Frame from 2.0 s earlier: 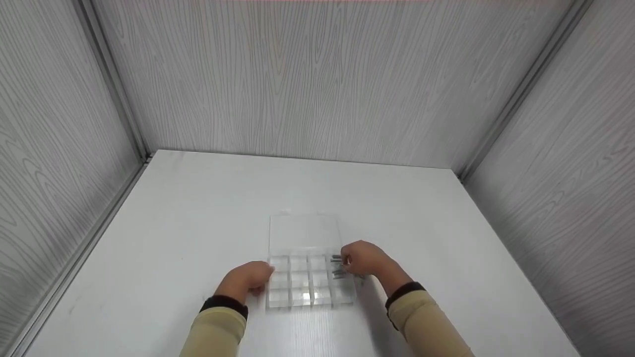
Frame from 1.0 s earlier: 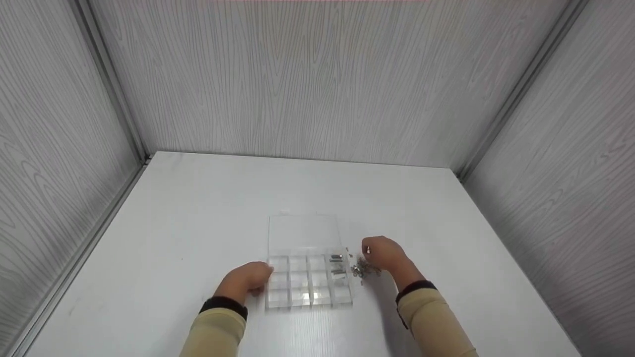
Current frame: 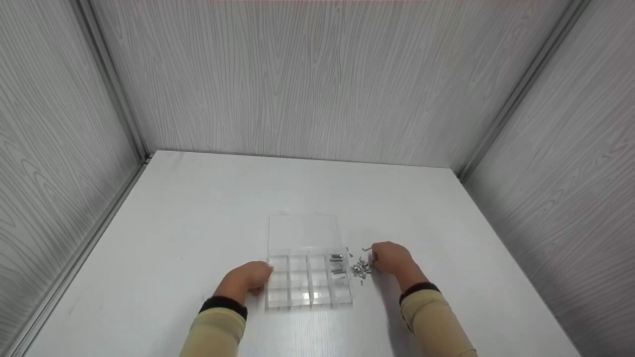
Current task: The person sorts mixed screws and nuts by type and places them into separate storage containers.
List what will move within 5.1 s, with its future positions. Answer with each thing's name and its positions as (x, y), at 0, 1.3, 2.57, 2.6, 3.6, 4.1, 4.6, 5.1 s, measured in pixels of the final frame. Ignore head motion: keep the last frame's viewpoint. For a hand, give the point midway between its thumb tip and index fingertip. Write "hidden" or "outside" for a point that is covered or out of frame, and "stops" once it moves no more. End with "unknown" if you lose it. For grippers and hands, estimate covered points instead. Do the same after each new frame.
long silver screw: (373, 262) (338, 254) hidden hidden hidden hidden hidden hidden
short silver screw: hidden hidden hidden hidden (363, 261) (340, 250) (325, 254) (315, 259)
right hand: (373, 256) (338, 249) (360, 257) (360, 257) (362, 258) (337, 246) (322, 248) (335, 244)

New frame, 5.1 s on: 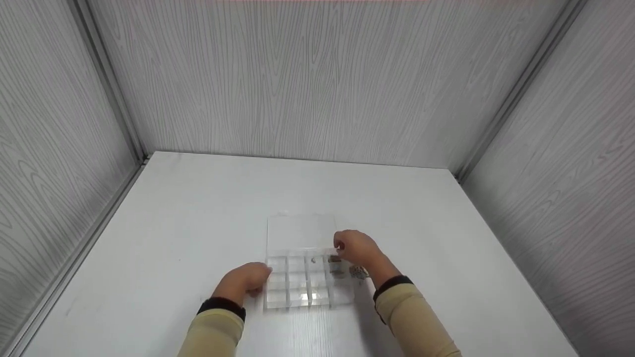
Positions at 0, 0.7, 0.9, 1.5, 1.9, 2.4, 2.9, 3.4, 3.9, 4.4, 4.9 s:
short silver screw: hidden hidden (361, 260) (360, 255) (349, 252) (329, 253) (320, 259) stops
right hand: (333, 245) (357, 255) (357, 257) (357, 252) (346, 247) (325, 247) (320, 249) (347, 252) (368, 267) (366, 269) (359, 261)

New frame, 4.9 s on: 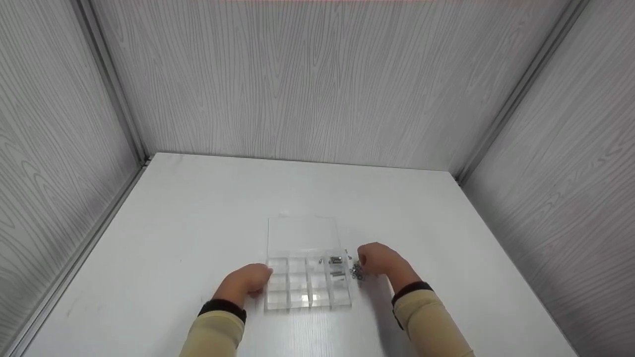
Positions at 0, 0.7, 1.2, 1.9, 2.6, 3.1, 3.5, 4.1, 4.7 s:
short silver screw: (360, 263) (332, 255) (324, 257) (323, 260) hidden hidden hidden hidden hidden
short silver screw: hidden hidden hidden hidden hidden hidden (358, 267) (339, 258) (323, 259)
right hand: (359, 263) (329, 249) (321, 252) (342, 250) (362, 271) (360, 273) (358, 267) (337, 254) (321, 254)

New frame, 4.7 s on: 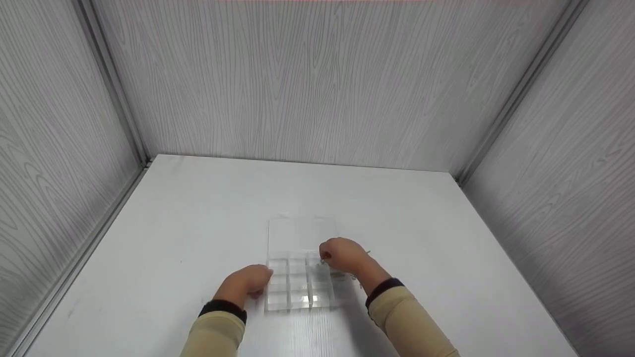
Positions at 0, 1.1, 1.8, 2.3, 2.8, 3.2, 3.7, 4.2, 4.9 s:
medium silver screw: hidden hidden hidden (372, 272) (359, 267) (348, 265) (339, 275) hidden hidden
right hand: (321, 254) (368, 258) (373, 270) (371, 266) (359, 263) (347, 262) (343, 262) (361, 257) (373, 264)

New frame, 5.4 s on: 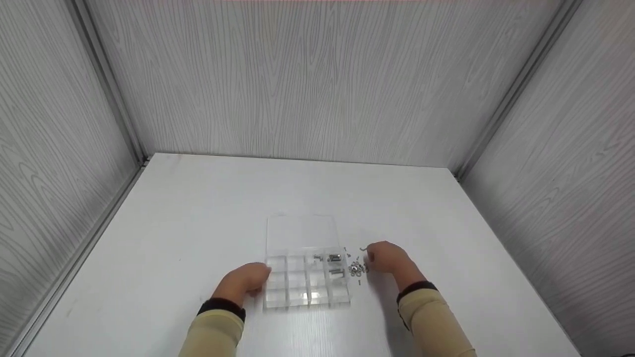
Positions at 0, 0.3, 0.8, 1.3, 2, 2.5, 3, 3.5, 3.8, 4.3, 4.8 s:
medium silver screw: (370, 263) (370, 262) (364, 258) (344, 261) (340, 276) (340, 276) (340, 276) (340, 276) (340, 276) (340, 276) hidden
medium silver screw: hidden hidden hidden hidden hidden hidden hidden hidden (372, 257) (366, 256) (346, 259)
right hand: (368, 258) (368, 258) (360, 254) (340, 257) (345, 251) (363, 245) (362, 251) (367, 246) (369, 251) (363, 253) (344, 255)

